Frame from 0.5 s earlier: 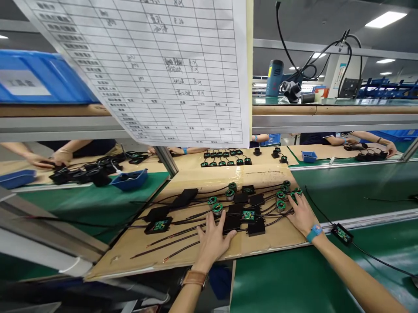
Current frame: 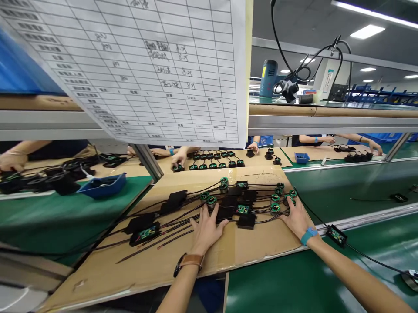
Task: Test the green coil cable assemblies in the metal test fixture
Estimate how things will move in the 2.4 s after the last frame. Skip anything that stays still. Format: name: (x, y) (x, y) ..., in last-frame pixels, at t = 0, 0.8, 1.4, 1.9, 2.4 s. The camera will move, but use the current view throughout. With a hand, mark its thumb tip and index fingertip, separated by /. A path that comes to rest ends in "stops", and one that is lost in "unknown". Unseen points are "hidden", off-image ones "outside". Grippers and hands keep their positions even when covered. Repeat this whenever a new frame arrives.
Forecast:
pile of green coil cable assemblies: (242, 208) (241, 194) (240, 191) stops
left hand: (223, 218)/(217, 204) (227, 203)/(218, 193) (225, 203)/(217, 193) (226, 205)/(220, 193) (244, 204)/(231, 191)
right hand: (282, 212)/(288, 195) (280, 198)/(282, 185) (291, 184)/(286, 175) (288, 180)/(286, 177) (273, 200)/(287, 181)

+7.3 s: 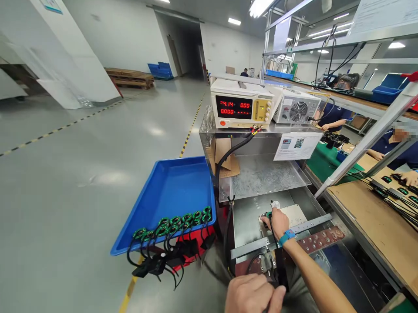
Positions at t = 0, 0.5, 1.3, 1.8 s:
green coil cable assembly with black box: (276, 243) (274, 240) (280, 253) (279, 254)
left hand: (274, 282)/(267, 308) (328, 308)/outside (248, 289)/(249, 287) (240, 290)/(245, 287)
right hand: (263, 217)/(272, 214) (258, 233)/(256, 241) (253, 301)/outside (253, 299)/(253, 311)

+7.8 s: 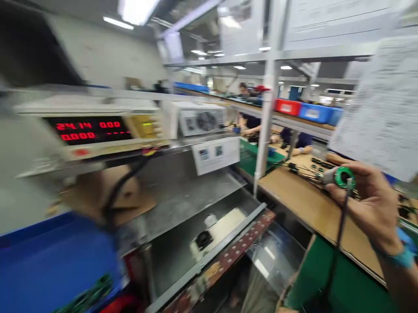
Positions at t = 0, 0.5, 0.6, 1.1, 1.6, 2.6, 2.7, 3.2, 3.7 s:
green coil cable assembly with black box: (340, 230) (170, 289) (184, 278) (208, 261) (209, 264) (186, 270) (187, 272) (206, 276) (209, 276)
right hand: (326, 188)/(339, 167) (195, 245)/(198, 236) (197, 243)/(203, 235) (199, 244)/(204, 237) (197, 244)/(203, 234) (158, 307)/outside outside outside outside

